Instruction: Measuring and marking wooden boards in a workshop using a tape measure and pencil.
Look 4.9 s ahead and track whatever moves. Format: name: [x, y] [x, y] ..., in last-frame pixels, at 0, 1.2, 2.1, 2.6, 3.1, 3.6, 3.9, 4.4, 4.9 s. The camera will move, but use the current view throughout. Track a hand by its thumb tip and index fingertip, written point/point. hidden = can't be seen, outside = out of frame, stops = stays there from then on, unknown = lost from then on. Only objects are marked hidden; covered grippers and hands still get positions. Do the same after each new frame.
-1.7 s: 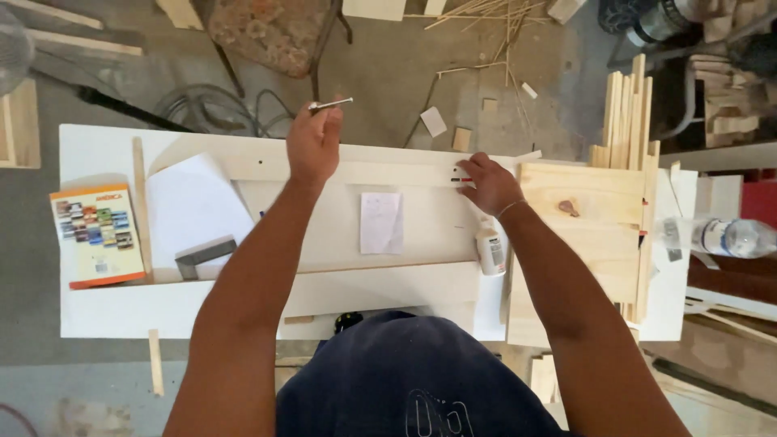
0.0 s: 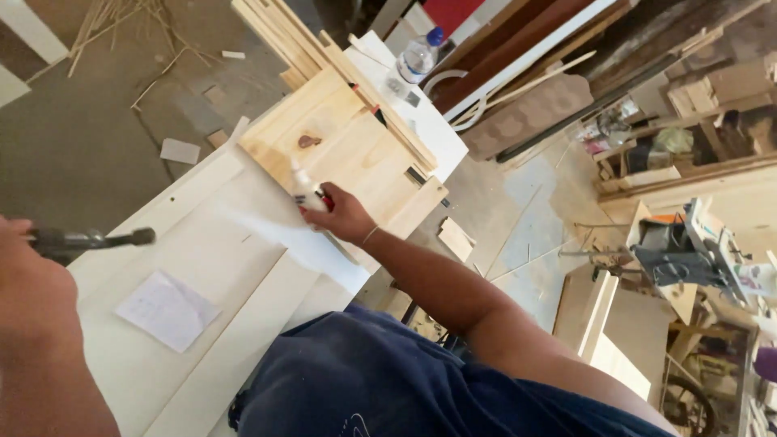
black metal C-clamp: hidden [364, 164] [350, 174] [300, 185] [310, 155] hidden hidden hidden hidden
white glue bottle: [307, 192] [461, 134] [461, 134] [461, 134] [461, 134] [461, 134] [461, 134] hidden hidden
red pencil: [327, 200] hidden [456, 185] [650, 230] [720, 372] [704, 378] [725, 400] [758, 436] [722, 283]
notched pine board with a knot: [340, 158] [340, 158] [354, 177] [498, 189] [598, 310] [618, 321] [634, 291] [620, 317] [624, 215]
right hand: [306, 215]/[315, 201] [458, 179]/[460, 172] [437, 193]/[438, 194] [608, 221]/[606, 224] [688, 349]/[679, 356] [683, 353]/[678, 362] [716, 360]/[707, 361] [745, 407]/[725, 405] [722, 271]/[706, 271]

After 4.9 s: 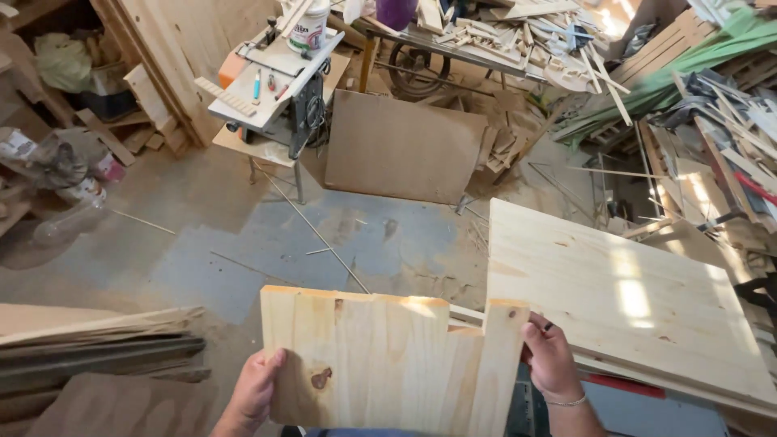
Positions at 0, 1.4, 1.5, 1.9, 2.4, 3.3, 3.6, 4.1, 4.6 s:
red pencil: [545, 327] [257, 82] [250, 72] [241, 70] [239, 60] [250, 90] [252, 94] [249, 67] [264, 81]
notched pine board with a knot: [388, 362] [130, 82] [127, 66] [129, 34] [178, 37] [215, 67] [222, 72] [226, 58] [225, 58]
left hand: [282, 351]/[293, 356] [84, 134]/[70, 94] [62, 98]/[63, 81] [68, 36]/[95, 65] [130, 47]/[145, 67] [192, 101]/[194, 111] [203, 106]/[205, 120] [211, 92]/[211, 112] [230, 85]/[228, 98]
right hand: [525, 323]/[504, 313] [249, 82]/[258, 84] [242, 67]/[257, 70] [245, 74]/[254, 71] [230, 56]/[244, 59] [249, 90]/[251, 102] [251, 98]/[252, 99] [242, 62]/[251, 72] [262, 81]/[264, 86]

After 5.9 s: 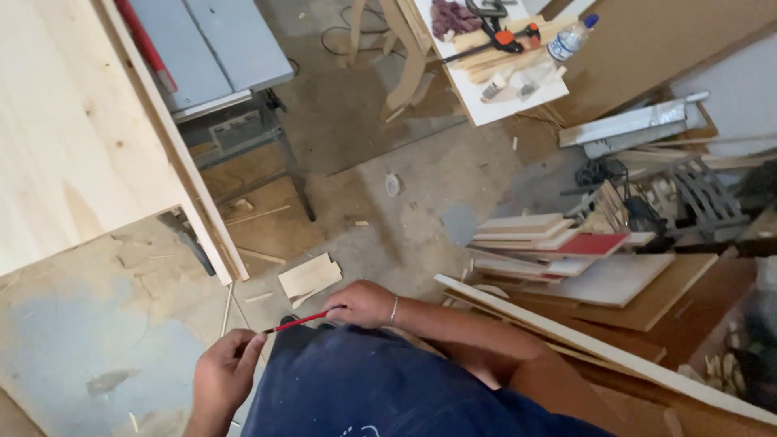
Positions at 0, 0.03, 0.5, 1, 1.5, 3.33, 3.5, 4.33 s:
red pencil: [299, 322] [310, 313] [437, 183] [469, 106] [464, 105] outside outside outside
left hand: [262, 339]/[261, 350] [269, 331]/[267, 342] [276, 174]/[277, 182] [380, 143]/[375, 148] [296, 141]/[286, 149] [229, 217]/[219, 239] [204, 190]/[197, 223] [227, 89]/[237, 100]
right hand: [328, 318]/[326, 317] [336, 310]/[334, 309] [433, 203]/[435, 203] [476, 120]/[477, 122] [471, 121]/[475, 122] outside outside outside

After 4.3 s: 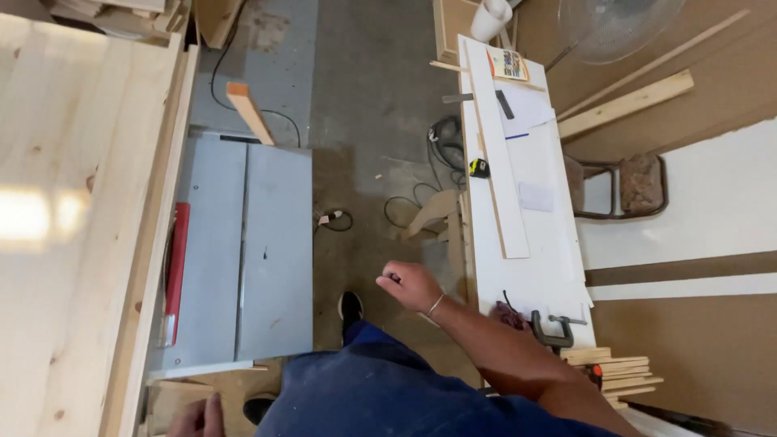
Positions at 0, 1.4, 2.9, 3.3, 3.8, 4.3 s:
red pencil: [395, 278] [481, 143] hidden hidden hidden hidden
long narrow wooden strip: [249, 113] [249, 113] outside outside outside outside
left hand: [215, 396]/[219, 411] [371, 102]/[374, 90] outside outside outside outside
right hand: [379, 279]/[388, 283] [468, 139]/[468, 145] outside outside outside outside

